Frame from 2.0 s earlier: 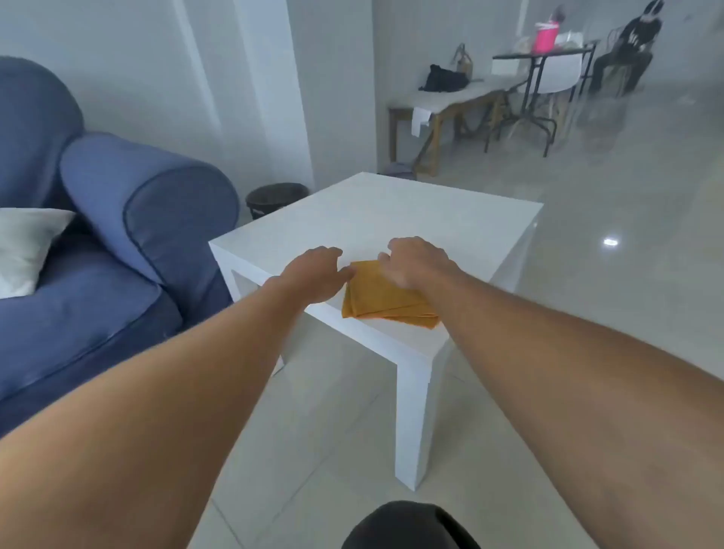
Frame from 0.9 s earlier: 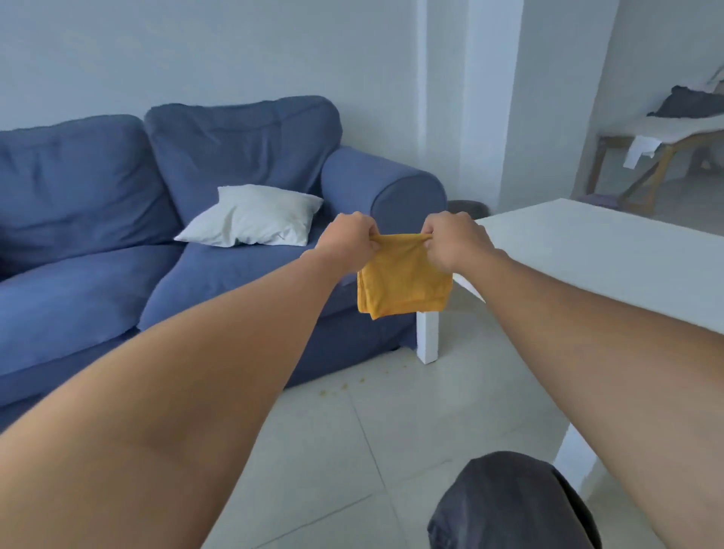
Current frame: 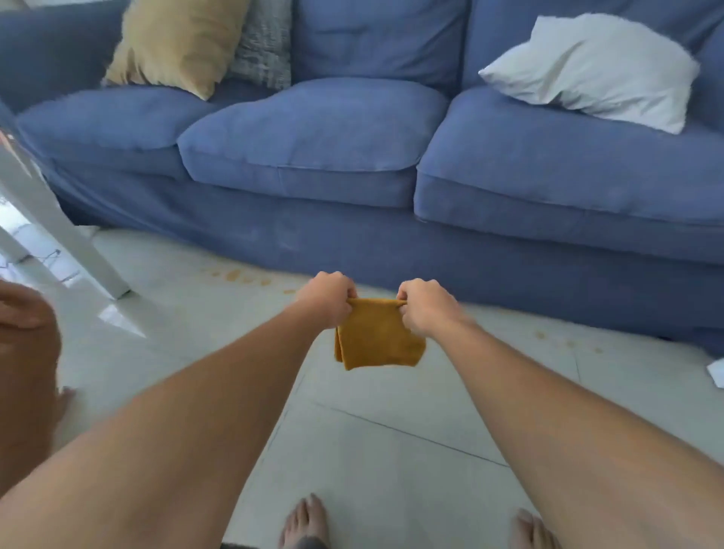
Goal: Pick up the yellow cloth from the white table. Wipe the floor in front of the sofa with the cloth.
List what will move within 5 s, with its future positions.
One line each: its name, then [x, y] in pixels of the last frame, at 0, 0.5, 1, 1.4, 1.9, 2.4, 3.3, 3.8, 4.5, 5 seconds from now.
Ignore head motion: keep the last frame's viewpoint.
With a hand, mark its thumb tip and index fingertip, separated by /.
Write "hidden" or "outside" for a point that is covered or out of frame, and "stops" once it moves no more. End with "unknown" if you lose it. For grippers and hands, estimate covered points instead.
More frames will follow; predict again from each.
folded yellow cloth: [379, 334] [370, 283] [373, 318] [375, 311] [357, 372] [430, 323] [456, 331] [397, 373] [497, 403] [469, 329]
left hand: [346, 301]/[353, 299] [341, 282]/[353, 275] [381, 319]/[382, 300] [397, 315]/[398, 299] [383, 374]/[384, 350] [453, 329]/[454, 312] [482, 339]/[480, 320] [425, 381]/[422, 356] [527, 423]/[532, 397] [498, 336]/[492, 317]
right hand: [409, 306]/[399, 306] [392, 292]/[387, 287] [405, 361]/[412, 344] [407, 358]/[413, 341] [438, 375]/[447, 357] [463, 369]/[469, 353] [511, 394]/[524, 377] [527, 407]/[540, 390] [573, 415]/[581, 401] [579, 426]/[594, 410]

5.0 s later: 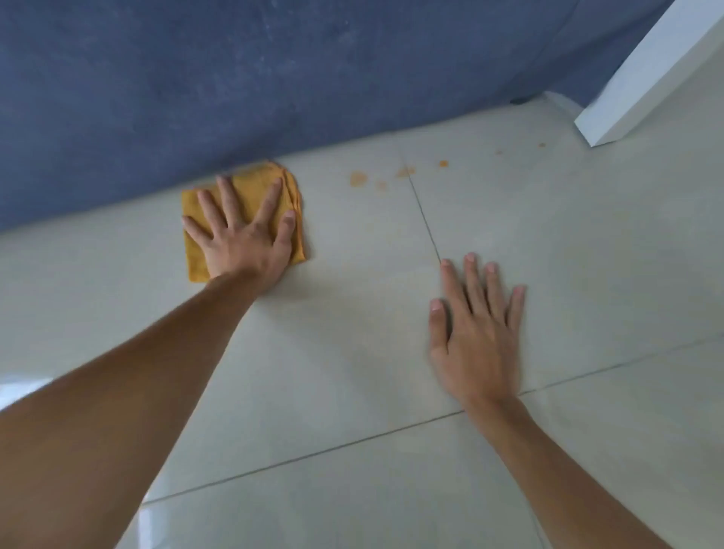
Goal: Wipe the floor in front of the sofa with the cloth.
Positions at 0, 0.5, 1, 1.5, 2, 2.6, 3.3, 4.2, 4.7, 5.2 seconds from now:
folded yellow cloth: [242, 222] [356, 322] [317, 200] [376, 323] [428, 184] [393, 211] [435, 224] [437, 309] [100, 420] [71, 313]
left hand: [288, 214]/[271, 182] [403, 341]/[406, 290] [362, 192]/[343, 162] [423, 341]/[426, 290] [477, 192]/[469, 156] [436, 217]/[431, 179] [476, 238]/[480, 196] [489, 323]/[491, 275] [154, 407]/[142, 357] [121, 293]/[100, 258]
right hand: [442, 304]/[456, 265] [490, 288]/[498, 254] [492, 289]/[509, 252] [553, 286]/[561, 258] [547, 292]/[561, 259] [584, 283]/[602, 251] [619, 265]/[633, 235] [520, 291]/[522, 259] [320, 359]/[335, 317] [323, 356]/[336, 314]

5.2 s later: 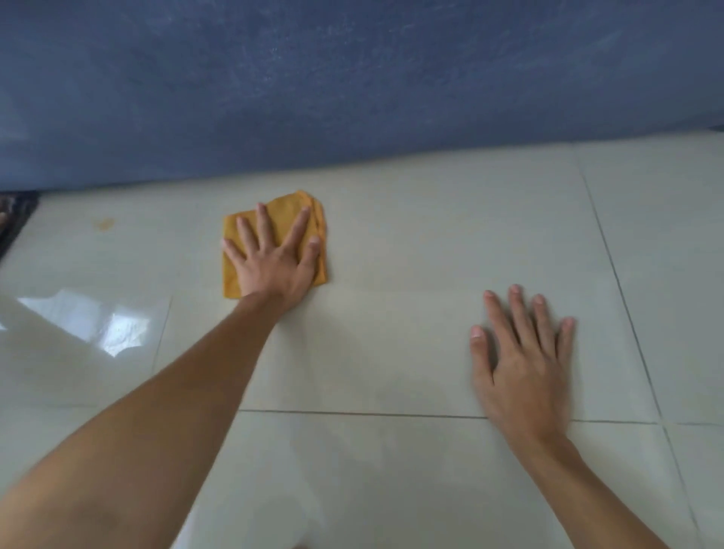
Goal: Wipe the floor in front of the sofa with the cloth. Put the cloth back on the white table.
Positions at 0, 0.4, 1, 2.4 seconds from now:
folded yellow cloth: [275, 247] [415, 330] [422, 359] hidden
left hand: [314, 239]/[302, 208] [465, 341]/[459, 293] [379, 303]/[385, 289] unknown
right hand: [487, 331]/[501, 297] [518, 310]/[520, 281] [457, 313]/[460, 273] unknown

